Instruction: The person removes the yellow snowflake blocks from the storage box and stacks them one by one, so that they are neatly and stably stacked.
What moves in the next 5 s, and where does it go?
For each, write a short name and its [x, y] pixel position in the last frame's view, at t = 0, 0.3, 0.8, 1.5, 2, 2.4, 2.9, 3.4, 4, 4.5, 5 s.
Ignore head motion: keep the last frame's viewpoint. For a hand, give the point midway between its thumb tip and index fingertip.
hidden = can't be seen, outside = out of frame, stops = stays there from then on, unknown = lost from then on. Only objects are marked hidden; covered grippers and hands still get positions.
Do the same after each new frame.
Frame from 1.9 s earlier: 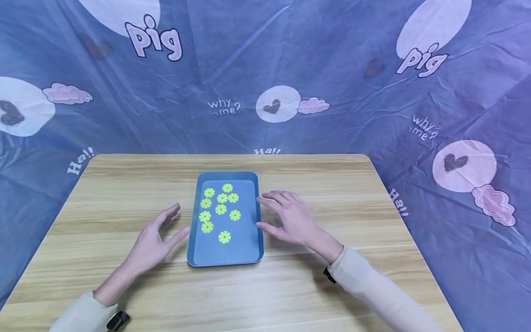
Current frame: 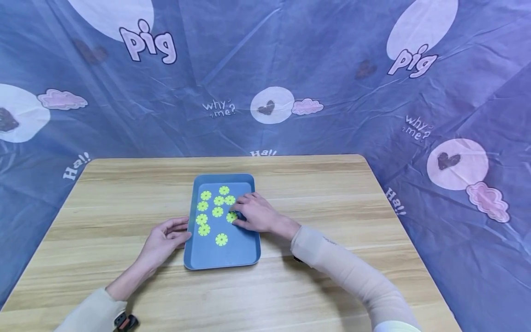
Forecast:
yellow snowflake block: [231, 218] [231, 217] [231, 216] [232, 215] [233, 217] [233, 215] [239, 214] [250, 210] [268, 201] [277, 196] [281, 197]
right hand: [234, 219] [233, 219] [232, 218] [233, 216] [235, 216] [237, 215] [244, 215] [257, 211] [275, 202] [285, 196] [288, 196]

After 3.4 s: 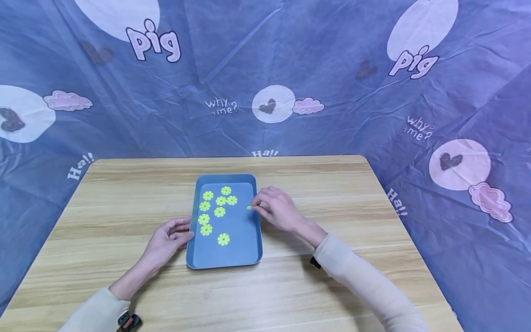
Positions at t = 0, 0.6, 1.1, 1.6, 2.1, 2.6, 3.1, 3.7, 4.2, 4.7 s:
yellow snowflake block: [250, 207] [268, 200] [277, 195] [281, 196] [282, 199] stops
right hand: [257, 209] [275, 201] [285, 195] [289, 195] [288, 198] [287, 199] [286, 199] [263, 209] [240, 225] [227, 239]

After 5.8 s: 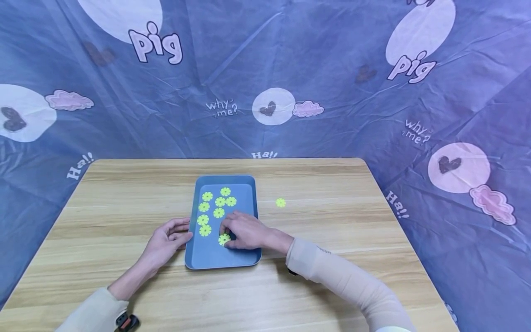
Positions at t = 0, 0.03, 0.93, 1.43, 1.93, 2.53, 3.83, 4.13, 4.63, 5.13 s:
yellow snowflake block: [224, 239] [224, 239] [226, 234] [234, 224] [248, 212] [270, 197] [284, 204] stops
right hand: [226, 243] [226, 243] [231, 234] [239, 225] [255, 213] [278, 198] [292, 203] stops

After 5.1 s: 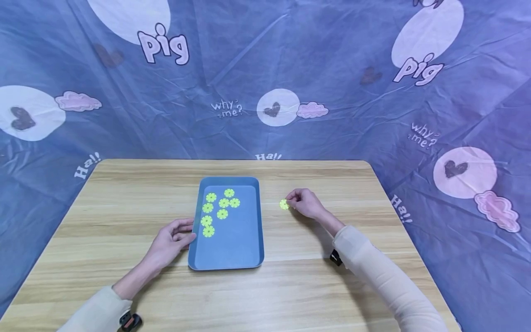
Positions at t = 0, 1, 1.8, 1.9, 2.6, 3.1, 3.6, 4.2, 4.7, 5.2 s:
right hand: [292, 203] [292, 201] [263, 200] [258, 200] [241, 201] [238, 204] [237, 204] [236, 203] [240, 205] [243, 202]

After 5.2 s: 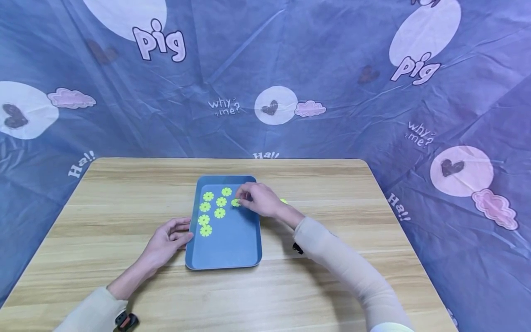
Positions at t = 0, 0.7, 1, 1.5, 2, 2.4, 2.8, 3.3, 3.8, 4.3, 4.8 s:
yellow snowflake block: [236, 202] [252, 194] [264, 193] [279, 193] [283, 197] [282, 198] stops
right hand: [241, 202] [258, 194] [271, 193] [288, 193] [292, 197] [290, 199] stops

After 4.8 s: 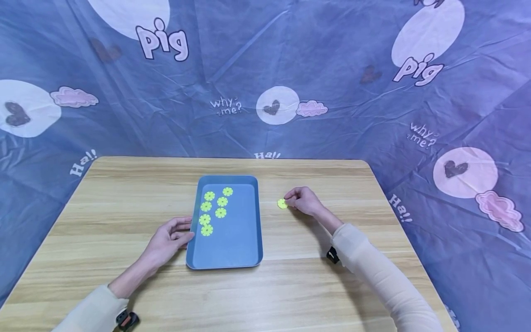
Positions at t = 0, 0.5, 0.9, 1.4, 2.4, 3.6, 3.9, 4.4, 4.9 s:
yellow snowflake block: [227, 192] [227, 192] [227, 192] [227, 192] [227, 192] [228, 195] [228, 195] [230, 200] [232, 203]
right hand: [291, 202] [291, 200] [275, 190] [253, 181] [232, 190] [229, 195] [229, 197] [231, 201] [235, 200]

